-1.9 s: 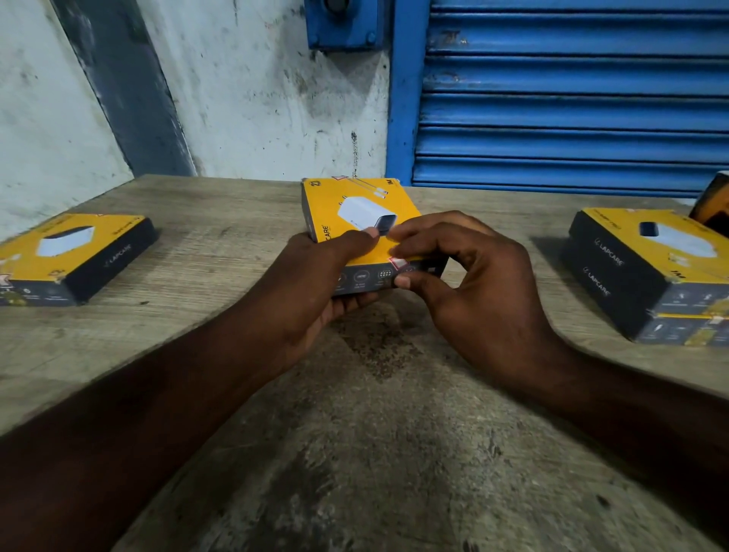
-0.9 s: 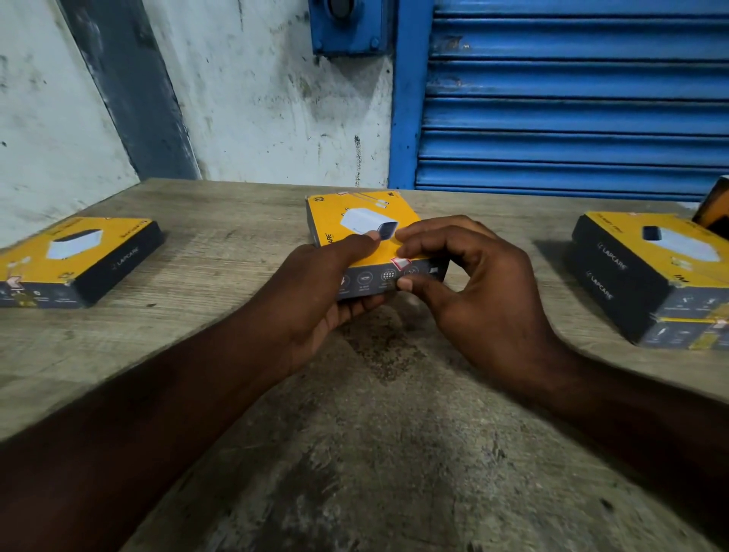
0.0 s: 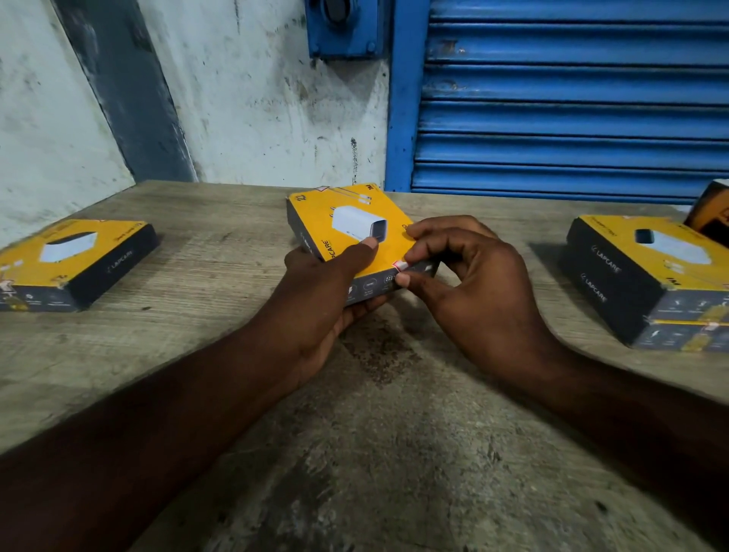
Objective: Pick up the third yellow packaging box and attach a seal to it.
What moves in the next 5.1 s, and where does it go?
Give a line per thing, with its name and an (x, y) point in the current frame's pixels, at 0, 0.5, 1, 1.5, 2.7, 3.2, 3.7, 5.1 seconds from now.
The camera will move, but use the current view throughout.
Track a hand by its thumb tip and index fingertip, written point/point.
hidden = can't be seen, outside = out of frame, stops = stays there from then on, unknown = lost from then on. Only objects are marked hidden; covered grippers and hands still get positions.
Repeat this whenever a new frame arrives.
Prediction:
yellow Lapcare charger box: (359, 236) (357, 219) (353, 190) (362, 186) (369, 221) (361, 219) (369, 222) (369, 239)
red-bordered white seal sticker: (401, 265) (404, 266) (401, 261) hidden (412, 275) (400, 266) (408, 275) (400, 264)
red-bordered white seal sticker: (325, 188) (323, 155) (325, 99) (337, 95) (345, 156) (333, 156) (346, 156) (345, 197)
left hand: (369, 237)/(359, 235) (383, 238)/(338, 225) (376, 238)/(321, 204) (385, 244)/(333, 212) (387, 242)/(348, 234) (376, 233)/(342, 231) (385, 240)/(349, 234) (375, 241)/(380, 244)
right hand: (398, 276)/(404, 260) (399, 277)/(407, 265) (392, 266)/(403, 255) (408, 255)/(409, 257) (445, 273)/(419, 261) (412, 255)/(406, 246) (417, 268)/(413, 265) (417, 247)/(410, 215)

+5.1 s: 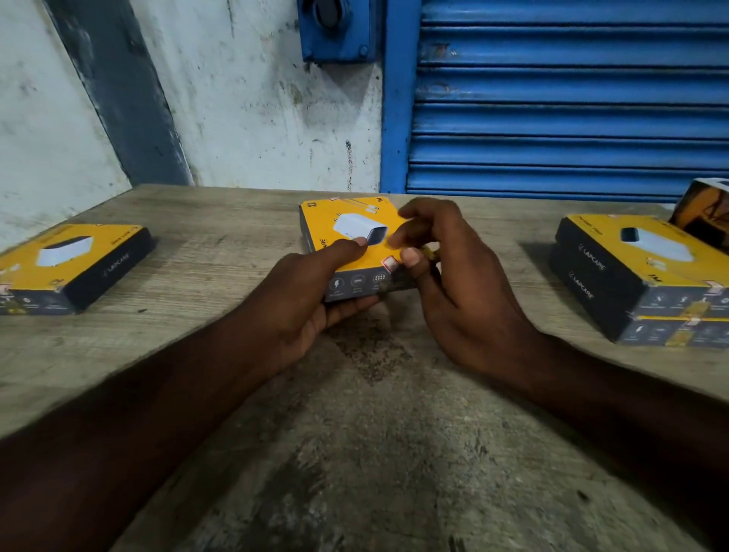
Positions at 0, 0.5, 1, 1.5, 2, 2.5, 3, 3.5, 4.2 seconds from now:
yellow Lapcare charger box: (360, 240) (370, 247) (375, 250) (366, 247) (365, 245) (362, 245) (364, 248) stops
right hand: (407, 248)/(400, 216) (393, 265)/(393, 262) (399, 261)/(396, 258) (388, 257)/(387, 253) (383, 266)/(375, 249) (392, 258)/(389, 254) (387, 263)/(376, 261) stops

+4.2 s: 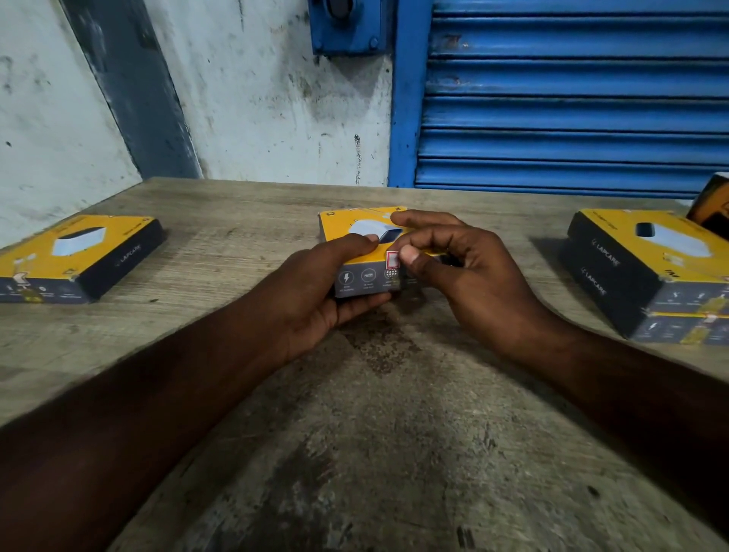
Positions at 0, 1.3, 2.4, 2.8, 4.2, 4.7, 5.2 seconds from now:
yellow Lapcare charger box: (376, 244) (378, 244) (382, 243) (383, 239) (403, 221) (405, 213) (395, 209)
red-bordered white seal sticker: (392, 259) (391, 255) (392, 256) (387, 251) (409, 233) (410, 229) (392, 237)
left hand: (380, 239)/(383, 243) (380, 240)/(378, 244) (380, 237)/(377, 245) (376, 232)/(379, 247) (387, 238)/(342, 179) (388, 223)/(343, 168) (371, 201)/(379, 210)
right hand: (398, 253)/(387, 253) (385, 269)/(400, 225) (395, 265)/(395, 221) (394, 263)/(413, 216) (416, 242)/(435, 201) (408, 237)/(439, 192) (408, 248)/(431, 191)

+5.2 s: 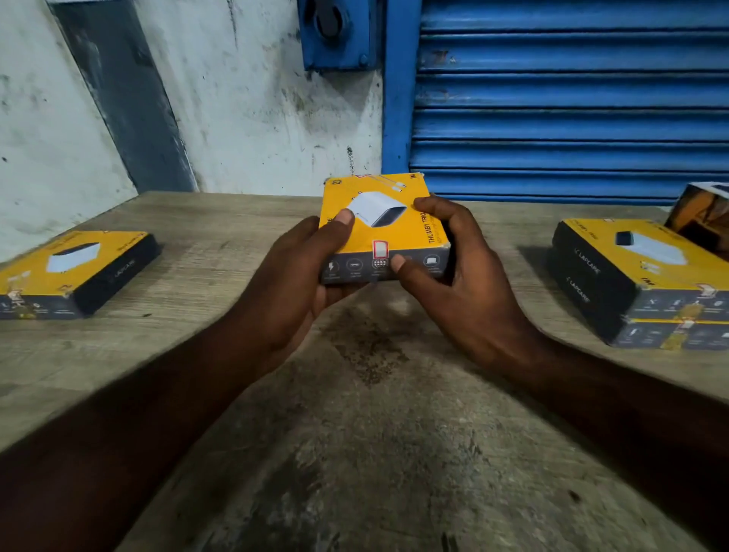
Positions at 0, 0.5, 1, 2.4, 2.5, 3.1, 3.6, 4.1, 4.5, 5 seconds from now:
red-bordered white seal sticker: (379, 249) (386, 259) (388, 266) (388, 276) (383, 278) hidden hidden hidden hidden hidden
red-bordered white seal sticker: (360, 175) (352, 183) (356, 154) (367, 147) (366, 159) (352, 147) (360, 146) (358, 143) stops
left hand: (358, 216)/(367, 223) (364, 239)/(376, 236) (365, 242)/(366, 216) (360, 233)/(370, 214) (358, 234)/(368, 216) (386, 277)/(354, 207) (360, 265)/(365, 214) (383, 269)/(356, 207) (372, 277)/(360, 206) (393, 274)/(352, 204)
right hand: (394, 261)/(416, 205) (382, 272)/(414, 212) (384, 277)/(433, 214) (408, 239)/(400, 235) (400, 245)/(391, 236) (405, 251)/(388, 228) (389, 269)/(396, 229) (399, 253)/(391, 227) (384, 273)/(397, 225) (414, 268)/(392, 229)

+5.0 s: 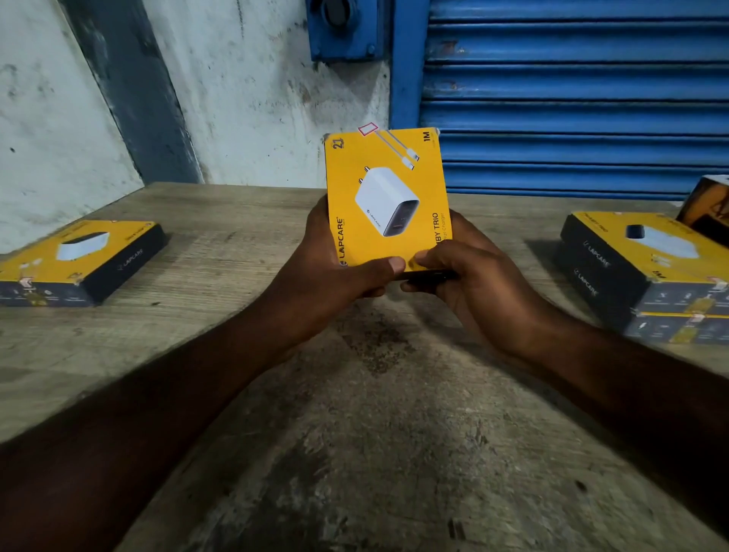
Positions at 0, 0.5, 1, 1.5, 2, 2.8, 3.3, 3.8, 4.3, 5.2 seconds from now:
yellow Lapcare charger box: (387, 203) (389, 204) (394, 205) (388, 213) (388, 217) (394, 219) (406, 220) (399, 247) (393, 247) (401, 249)
red-bordered white seal sticker: hidden hidden (395, 268) (386, 265) (390, 269) (395, 276) (374, 273) (387, 322) (388, 312) (390, 310)
red-bordered white seal sticker: (368, 129) (372, 127) (376, 126) (374, 148) (368, 167) (378, 156) (434, 147) (396, 159) (380, 181) (397, 196)
left hand: (400, 264)/(360, 194) (366, 239)/(356, 197) (412, 278)/(363, 196) (365, 216)/(361, 200) (395, 258)/(384, 214) (395, 259)/(367, 187) (368, 245)/(365, 196) (380, 230)/(371, 195) (359, 198)/(354, 173) (380, 206)/(364, 169)
right hand: (422, 259)/(400, 220) (383, 265)/(415, 209) (420, 228)/(424, 210) (386, 276)/(409, 196) (398, 276)/(407, 198) (407, 258)/(434, 203) (449, 213)/(473, 195) (435, 205)/(464, 166) (425, 213)/(460, 161) (407, 193)/(407, 186)

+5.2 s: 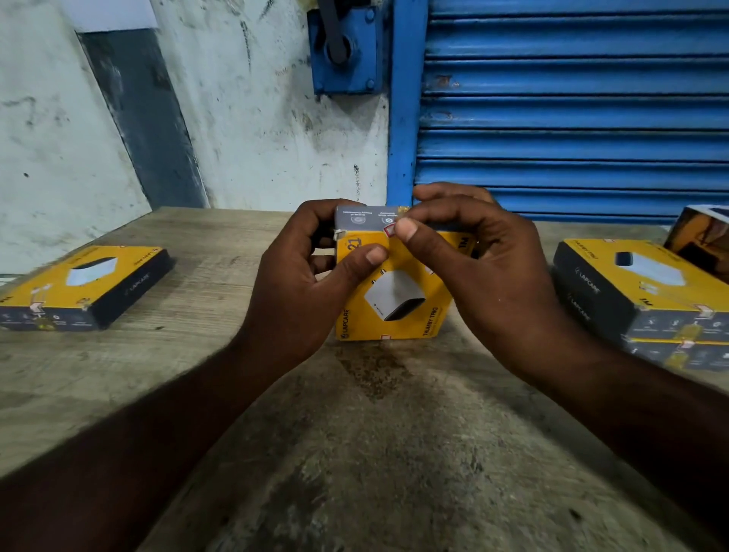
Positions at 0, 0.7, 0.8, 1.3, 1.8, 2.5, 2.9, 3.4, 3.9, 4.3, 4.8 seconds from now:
red-bordered white seal sticker: (392, 230) (393, 230) (395, 228) (408, 220) (418, 204) (403, 217) (402, 222) (397, 225) (402, 220) stops
left hand: (375, 239)/(361, 203) (375, 237)/(364, 210) (374, 238)/(365, 210) (359, 230)/(360, 207) (360, 225)/(356, 206) (358, 229)/(357, 207) stops
right hand: (401, 227)/(401, 220) (407, 225)/(403, 221) (408, 223)/(404, 220) (425, 212)/(412, 218) (413, 213)/(418, 201) (407, 213)/(408, 211) (409, 216)/(398, 215) (406, 219)/(398, 218) (401, 220)/(401, 218) (401, 221)/(398, 217) (395, 226)/(399, 217)

